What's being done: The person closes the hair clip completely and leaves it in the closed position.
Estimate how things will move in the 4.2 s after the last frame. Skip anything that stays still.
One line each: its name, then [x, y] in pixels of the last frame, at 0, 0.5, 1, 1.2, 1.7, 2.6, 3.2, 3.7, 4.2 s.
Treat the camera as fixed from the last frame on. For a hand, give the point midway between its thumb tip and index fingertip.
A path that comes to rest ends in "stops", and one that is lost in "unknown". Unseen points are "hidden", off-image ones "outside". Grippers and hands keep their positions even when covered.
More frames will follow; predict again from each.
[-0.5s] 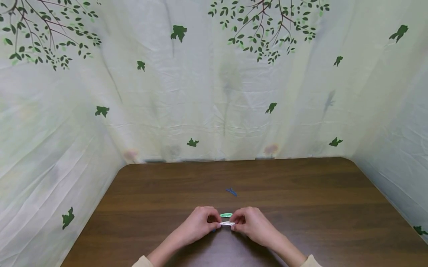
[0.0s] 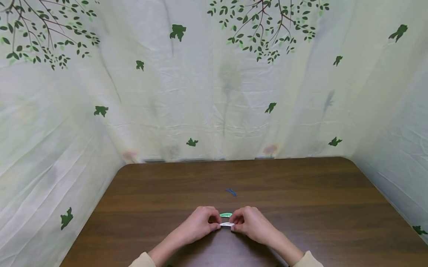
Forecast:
left hand: [215, 226] [215, 228] [215, 226] [215, 220] [212, 199] [215, 192] stops
right hand: [225, 227] [225, 228] [225, 226] [226, 220] [230, 204] [228, 194] [226, 193] stops

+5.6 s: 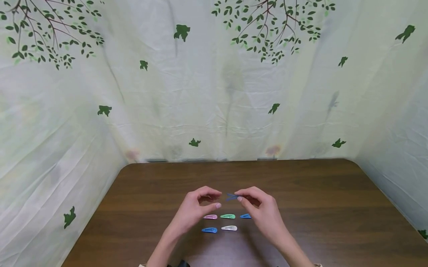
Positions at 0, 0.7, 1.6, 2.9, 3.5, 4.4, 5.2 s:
blue snap hair clip: [233, 197] [233, 207] [229, 208] [230, 211] [231, 210] [232, 212] [243, 216]
left hand: [216, 200] [218, 211] [218, 210] [219, 212] [219, 210] [220, 212] [230, 218]
right hand: [230, 196] [231, 206] [227, 211] [229, 208] [227, 211] [228, 214] [239, 217]

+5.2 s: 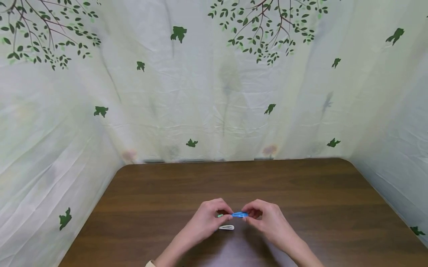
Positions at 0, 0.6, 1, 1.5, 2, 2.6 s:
blue snap hair clip: [239, 215] [243, 218] [244, 219] [246, 221] stops
left hand: [227, 218] [231, 219] [232, 220] [233, 223] [234, 225] [234, 226]
right hand: [236, 216] [239, 219] [241, 220] [242, 222] [242, 224] [243, 225]

